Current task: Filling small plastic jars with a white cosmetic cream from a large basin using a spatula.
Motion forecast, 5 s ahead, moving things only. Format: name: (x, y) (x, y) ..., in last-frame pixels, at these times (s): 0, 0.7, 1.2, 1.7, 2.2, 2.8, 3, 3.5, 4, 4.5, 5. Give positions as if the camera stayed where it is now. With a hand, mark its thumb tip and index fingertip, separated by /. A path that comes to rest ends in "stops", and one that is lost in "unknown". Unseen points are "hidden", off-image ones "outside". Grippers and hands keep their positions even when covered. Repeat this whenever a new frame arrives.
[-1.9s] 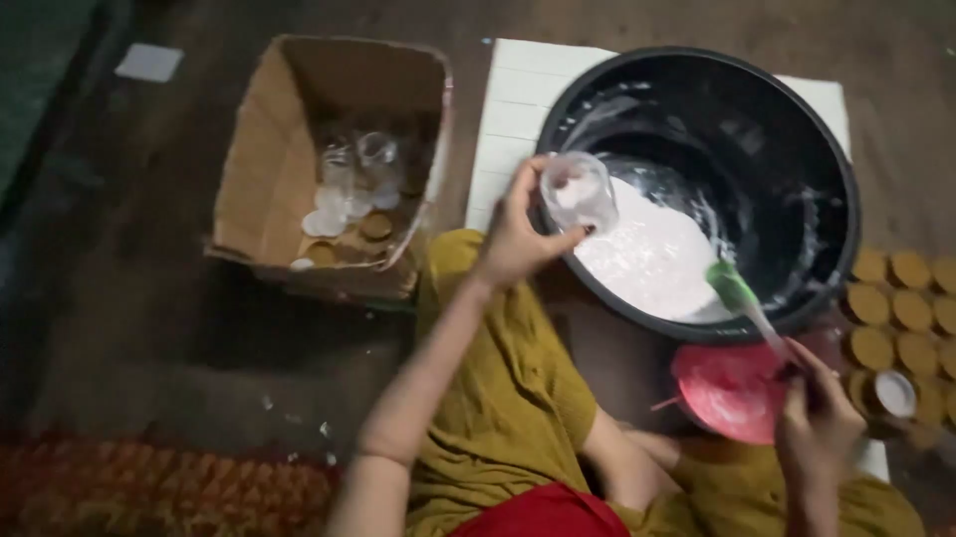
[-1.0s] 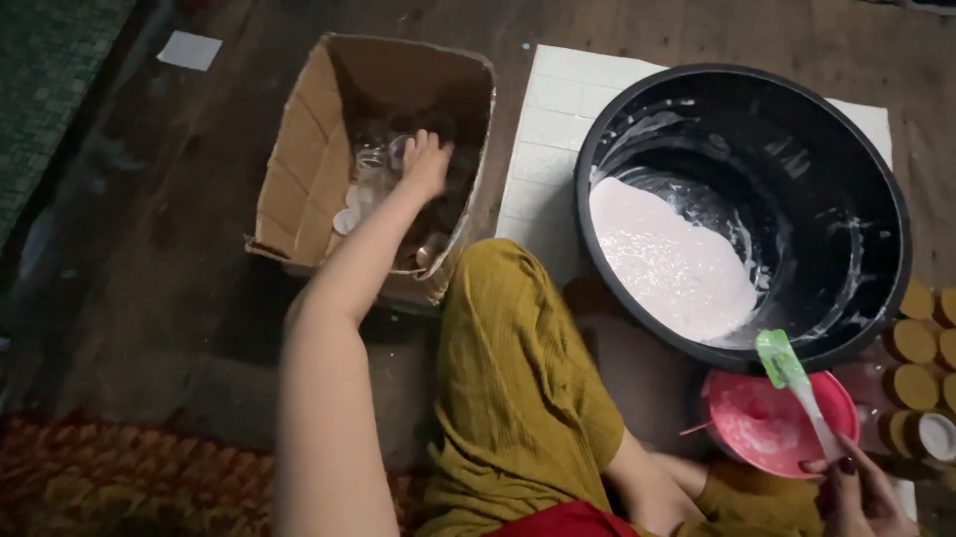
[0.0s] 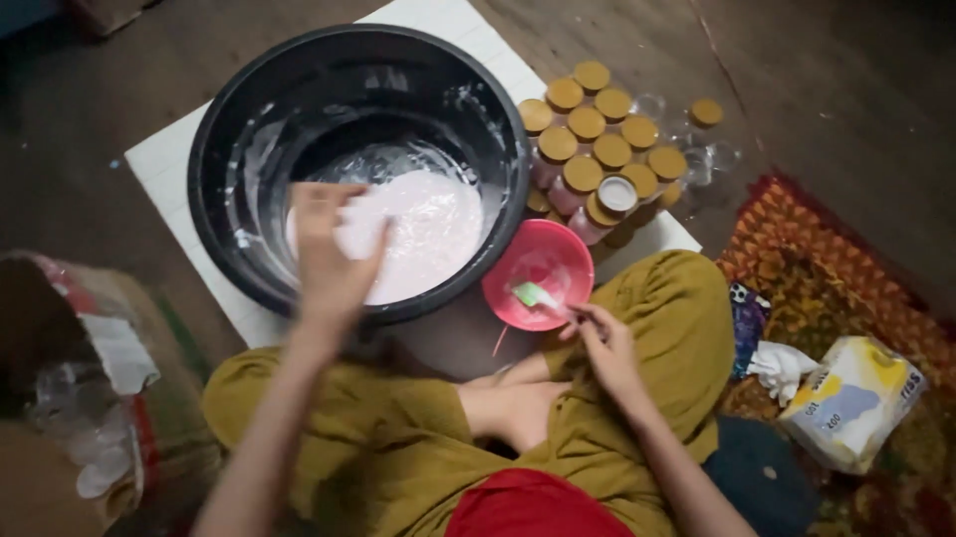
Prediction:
green-tipped spatula: (547, 301) (791, 317) stops
gold lid with white insert: (617, 195) (625, 202) (639, 210) hidden hidden hidden hidden hidden hidden hidden hidden
plastic jar of cream: (592, 224) (592, 224) (592, 224) (592, 224) (592, 224) (800, 280) (808, 282) (703, 311) (664, 328) (653, 393) (622, 351)
gold screw lid: (602, 210) (602, 210) (602, 210) (602, 210) (602, 210) (826, 273) (835, 278) (765, 305) (718, 321) (740, 372) (730, 335)
left hand: (387, 225)/(370, 189) (633, 224)/(617, 185) (648, 234)/(645, 179) (475, 176)/(461, 163) (423, 201)/(395, 188) (600, 276)/(594, 243) (659, 306)/(656, 269) (725, 333)/(719, 281) (696, 344)/(690, 309) (692, 426)/(695, 396) (653, 389)/(637, 328)
right hand: (583, 325)/(568, 302) (627, 311)/(613, 301) (720, 391)/(723, 379) outside (929, 432)/(907, 420) (784, 287)/(827, 253) (796, 290)/(838, 253) (733, 298)/(741, 285) (681, 305)/(695, 304) (722, 392)/(685, 357) (686, 376)/(672, 306)

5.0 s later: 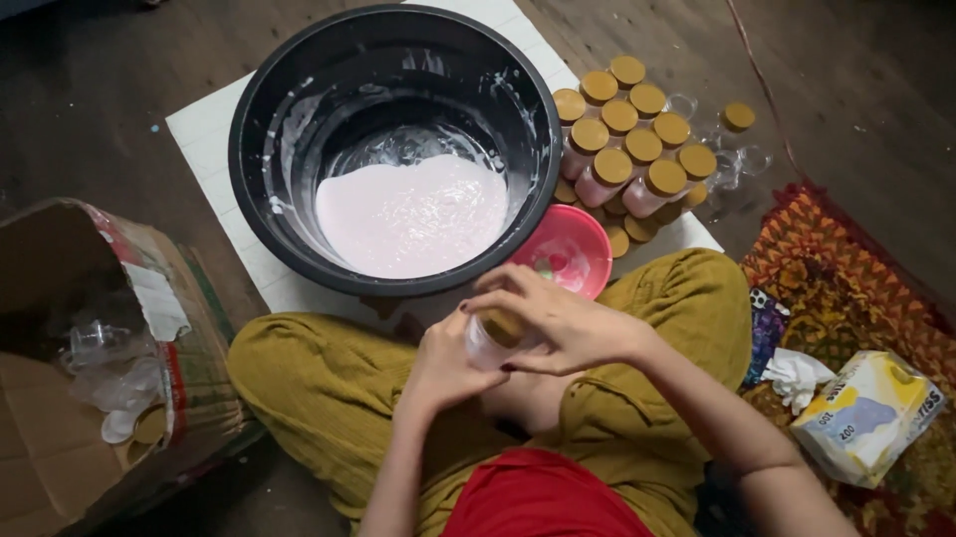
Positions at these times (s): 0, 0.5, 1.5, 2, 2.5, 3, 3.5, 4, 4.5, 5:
plastic jar of cream: (491, 340) (484, 340) (482, 348) (488, 354) (495, 353) (484, 346) (472, 344) (453, 323) (430, 320) (422, 319)
gold screw lid: (503, 324) (611, 176) (637, 162) stops
white inner jar cap: hidden (495, 325) (511, 327) (517, 334) (525, 334) (515, 326) (501, 326) (510, 319) (641, 148) (629, 167)
left hand: (514, 372)/(485, 319) (504, 376)/(483, 322) (527, 371)/(495, 312) (533, 383)/(503, 324) (546, 382)/(509, 327) (533, 367)/(498, 313) (526, 357)/(488, 313) (505, 331)/(464, 294) (464, 328)/(424, 301) (465, 332)/(415, 303)
right hand: (505, 365)/(472, 304) (588, 204)/(593, 164) (503, 317)/(496, 321) (508, 307)/(508, 309) (526, 300)/(525, 309) (512, 302)/(511, 310) (521, 338)/(528, 341) (531, 324)/(530, 343) (645, 164)/(646, 164) (583, 228)/(582, 212)

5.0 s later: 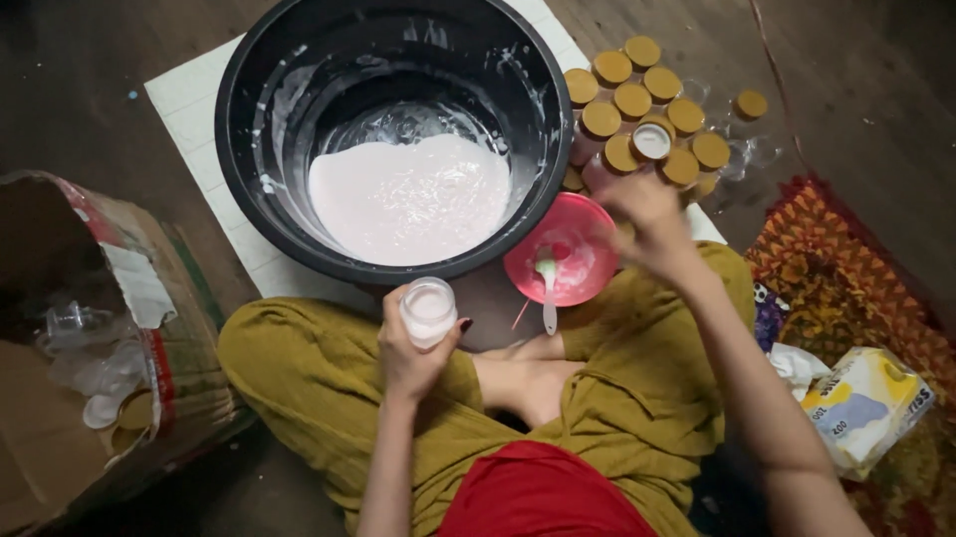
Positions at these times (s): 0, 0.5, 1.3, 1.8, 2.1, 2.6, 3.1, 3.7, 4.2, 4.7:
green-tipped spatula: (548, 291) (546, 275) (562, 233) (462, 205) (433, 210) (388, 181) (387, 190) (378, 190) (373, 188) (395, 199)
plastic jar of cream: (427, 312) (434, 311) (361, 207) (351, 164) (366, 166) (369, 163) (356, 174) (364, 178) (365, 177) (358, 180)
left hand: (469, 323)/(417, 292) (462, 333)/(426, 289) (327, 230)/(329, 182) (316, 182)/(329, 166) (332, 183)/(342, 166) (344, 176)/(358, 159) (328, 169)/(341, 144) (339, 183)/(345, 164) (335, 180)/(349, 161) (335, 176)/(342, 154)
right hand: (593, 218)/(593, 202) (559, 313)/(541, 289) (594, 293)/(572, 267) (515, 248)/(517, 230) (502, 239)/(495, 222) (464, 196)/(442, 193) (441, 193)/(424, 183) (441, 189)/(421, 184) (441, 180)/(417, 184) (447, 196)/(434, 183)

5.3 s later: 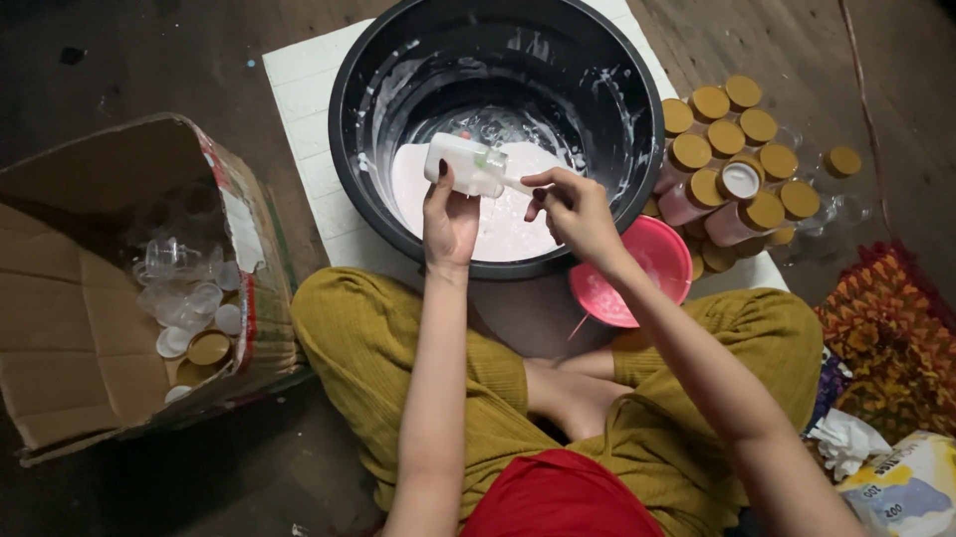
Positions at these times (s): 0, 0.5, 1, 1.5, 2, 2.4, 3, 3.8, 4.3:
right hand: (542, 195)/(524, 184) (556, 191)/(537, 174) (545, 195)/(527, 183) (550, 197)/(527, 176) (537, 198)/(518, 181) (553, 195)/(532, 172) (542, 194)/(525, 180) (542, 199)/(521, 184) (565, 200)/(530, 174)

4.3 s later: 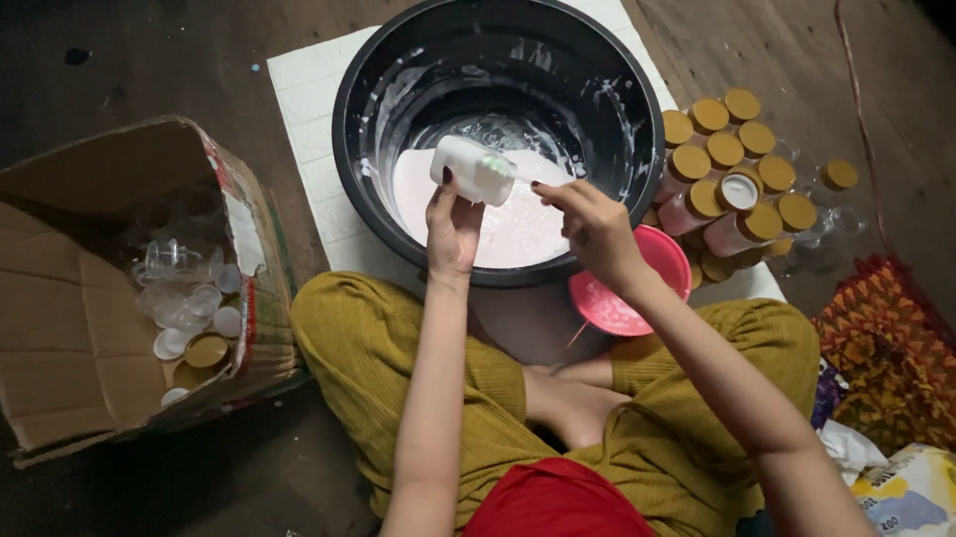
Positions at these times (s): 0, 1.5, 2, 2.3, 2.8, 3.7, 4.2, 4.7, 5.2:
green-tipped spatula: (521, 179) (521, 195) (520, 178) (521, 197) (520, 189) (524, 203) (519, 178) (523, 201) (516, 178)
right hand: (570, 208)/(536, 182) (550, 208)/(532, 190) (565, 206)/(531, 182) (548, 214)/(524, 191) (555, 219)/(530, 185) (551, 212)/(532, 195) (563, 203)/(526, 178) (549, 218)/(533, 193) (562, 216)/(524, 179)

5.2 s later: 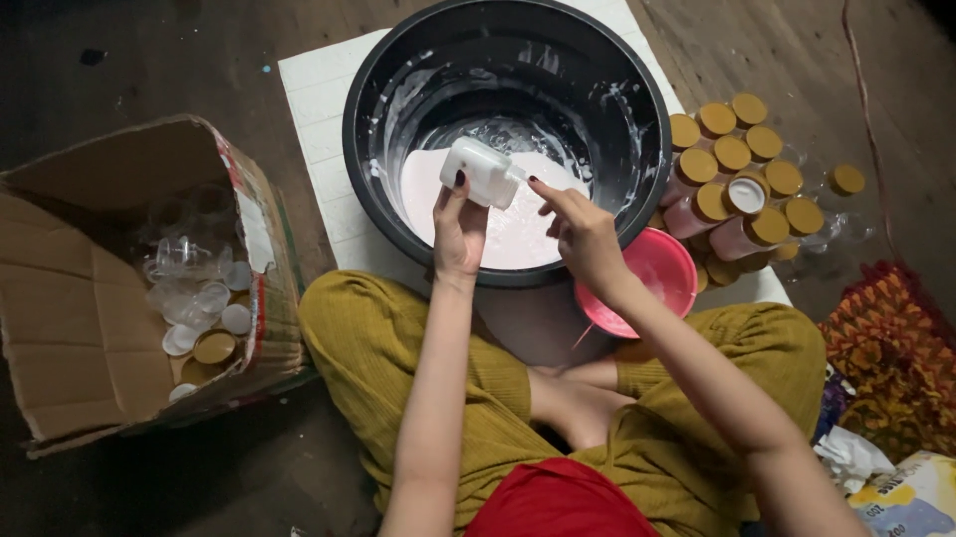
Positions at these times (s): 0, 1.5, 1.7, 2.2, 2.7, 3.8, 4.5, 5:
green-tipped spatula: (523, 178) (528, 208) (525, 185) (528, 202) (527, 186) (521, 181) (527, 202) (521, 201)
right hand: (568, 216)/(530, 179) (552, 219)/(537, 196) (575, 215)/(537, 190) (551, 216)/(535, 193) (568, 220)/(543, 190) (574, 210)/(532, 190) (556, 218)/(542, 193) (548, 223)/(526, 201)

